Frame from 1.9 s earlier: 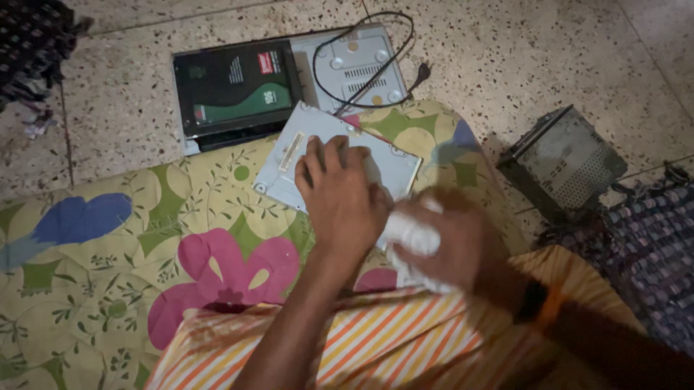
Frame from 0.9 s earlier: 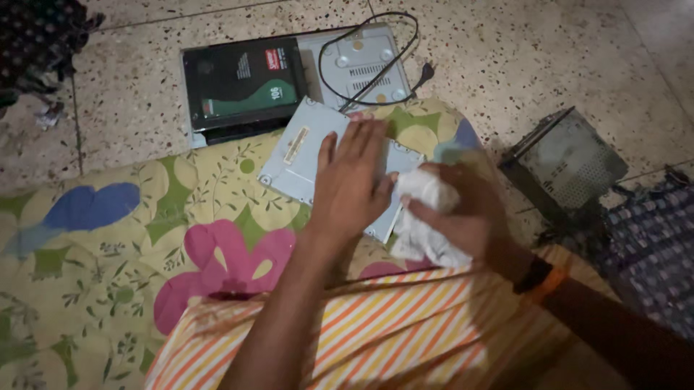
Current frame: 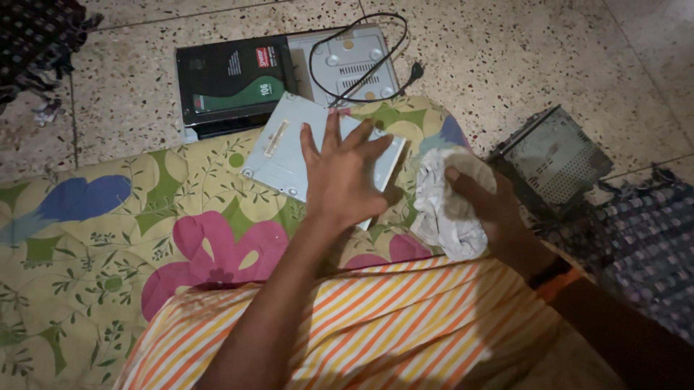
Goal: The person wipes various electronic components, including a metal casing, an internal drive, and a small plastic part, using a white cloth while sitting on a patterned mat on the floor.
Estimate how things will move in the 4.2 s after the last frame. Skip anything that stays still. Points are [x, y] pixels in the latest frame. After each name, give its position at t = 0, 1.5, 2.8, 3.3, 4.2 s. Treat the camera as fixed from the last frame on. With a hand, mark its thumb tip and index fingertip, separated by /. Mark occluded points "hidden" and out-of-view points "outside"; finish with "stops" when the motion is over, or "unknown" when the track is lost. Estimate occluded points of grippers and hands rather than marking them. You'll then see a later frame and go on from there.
grey optical drive with cream faceplate: [324, 160] [395, 156] [408, 156] stops
white cloth: [451, 200] [467, 180] [483, 121] [476, 136] [461, 161]
left hand: [394, 198]/[386, 138] [391, 166]/[394, 103] [400, 178]/[402, 114] [399, 178]/[400, 120] [394, 179]/[400, 121]
right hand: [453, 175]/[446, 170] [480, 154]/[475, 147] [444, 145]/[466, 94] [440, 149]/[460, 102] [430, 173]/[455, 110]

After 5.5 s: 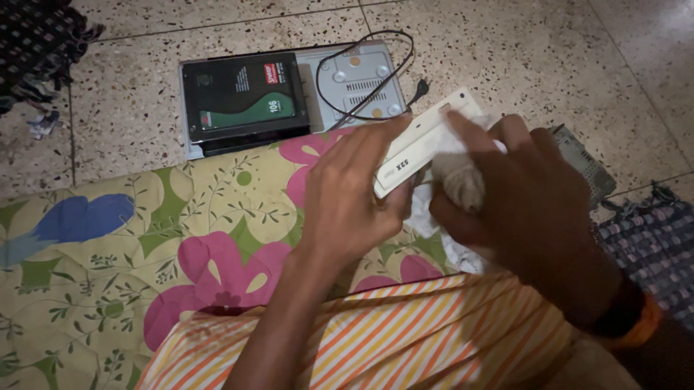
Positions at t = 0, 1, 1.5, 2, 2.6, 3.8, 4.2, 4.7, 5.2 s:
grey optical drive with cream faceplate: [412, 168] [416, 169] [418, 167] [416, 165] [403, 140] [376, 202] stops
white cloth: [458, 186] [460, 181] [476, 155] [462, 160] [482, 173] [406, 220] [392, 209] [388, 193] [365, 204]
left hand: [399, 181]/[404, 121] [408, 187]/[404, 122] [417, 187]/[406, 132] [407, 187]/[400, 132] [356, 137]/[337, 127] [326, 196]/[327, 163] [326, 196]/[331, 164] [323, 191]/[333, 163] [328, 190]/[333, 171]
right hand: [433, 197]/[456, 118] [425, 199]/[433, 141] [434, 186]/[440, 141] [422, 196]/[430, 158] [466, 157]/[484, 112] [389, 238]/[381, 195] [378, 230]/[366, 183] [369, 207]/[362, 163] [352, 239]/[346, 192]

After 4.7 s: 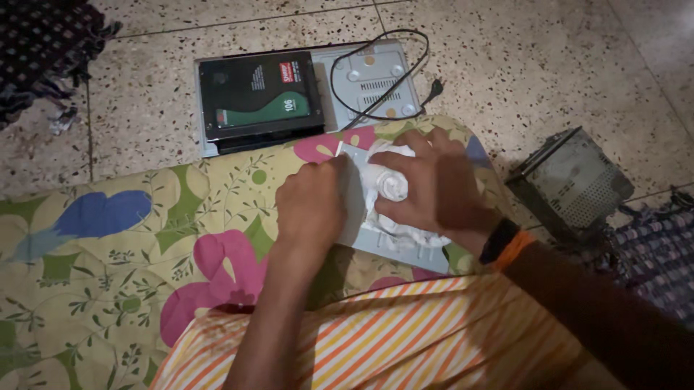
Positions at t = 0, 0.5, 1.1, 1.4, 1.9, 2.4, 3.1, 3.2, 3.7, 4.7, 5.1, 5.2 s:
white cloth: [397, 196] [373, 207] [377, 208] [369, 220] [369, 215] [397, 219] [411, 236] [410, 238] [433, 218] [434, 219] [427, 219] [405, 245]
left hand: [331, 193]/[341, 165] [336, 192]/[341, 173] [340, 191]/[344, 158] [334, 189]/[338, 160] [333, 183]/[332, 155] [330, 187]/[328, 157] [336, 187]/[326, 161] [338, 189]/[326, 162] [339, 190]/[330, 161] stops
right hand: [377, 210]/[371, 166] [360, 242]/[355, 195] [361, 237]/[352, 190] [355, 253]/[353, 212] [360, 242]/[352, 196] [380, 240]/[370, 194] [394, 251]/[394, 206] [391, 246]/[391, 206] [415, 227]/[421, 193] [415, 231]/[417, 190] [409, 234]/[408, 190] [398, 266]/[389, 219]

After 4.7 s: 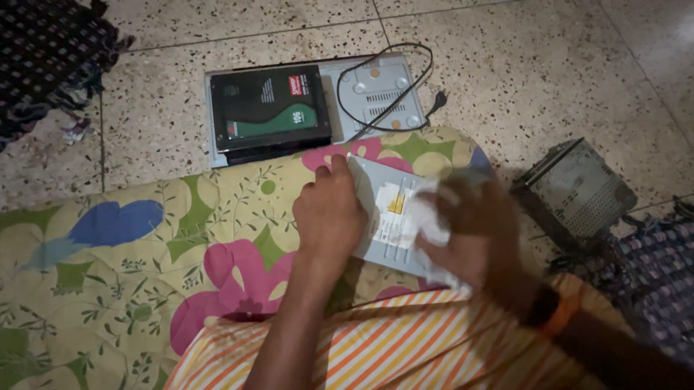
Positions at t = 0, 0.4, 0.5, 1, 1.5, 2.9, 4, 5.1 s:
white cloth: [439, 225] [432, 226] [411, 252] [403, 247] [413, 226] [380, 229] [366, 199] [378, 225]
left hand: [348, 199]/[338, 167] [347, 200]/[339, 167] [348, 200]/[338, 167] [361, 206]/[340, 171] [356, 197]/[341, 169] [331, 144]/[335, 137] [307, 144]/[306, 135] [326, 146]/[322, 134]
right hand: [420, 238]/[422, 198] [414, 240]/[414, 198] [404, 272]/[395, 226] [390, 266]/[380, 220] [395, 239]/[393, 194] [360, 256]/[362, 220] [353, 225]/[350, 179] [366, 249]/[357, 201]

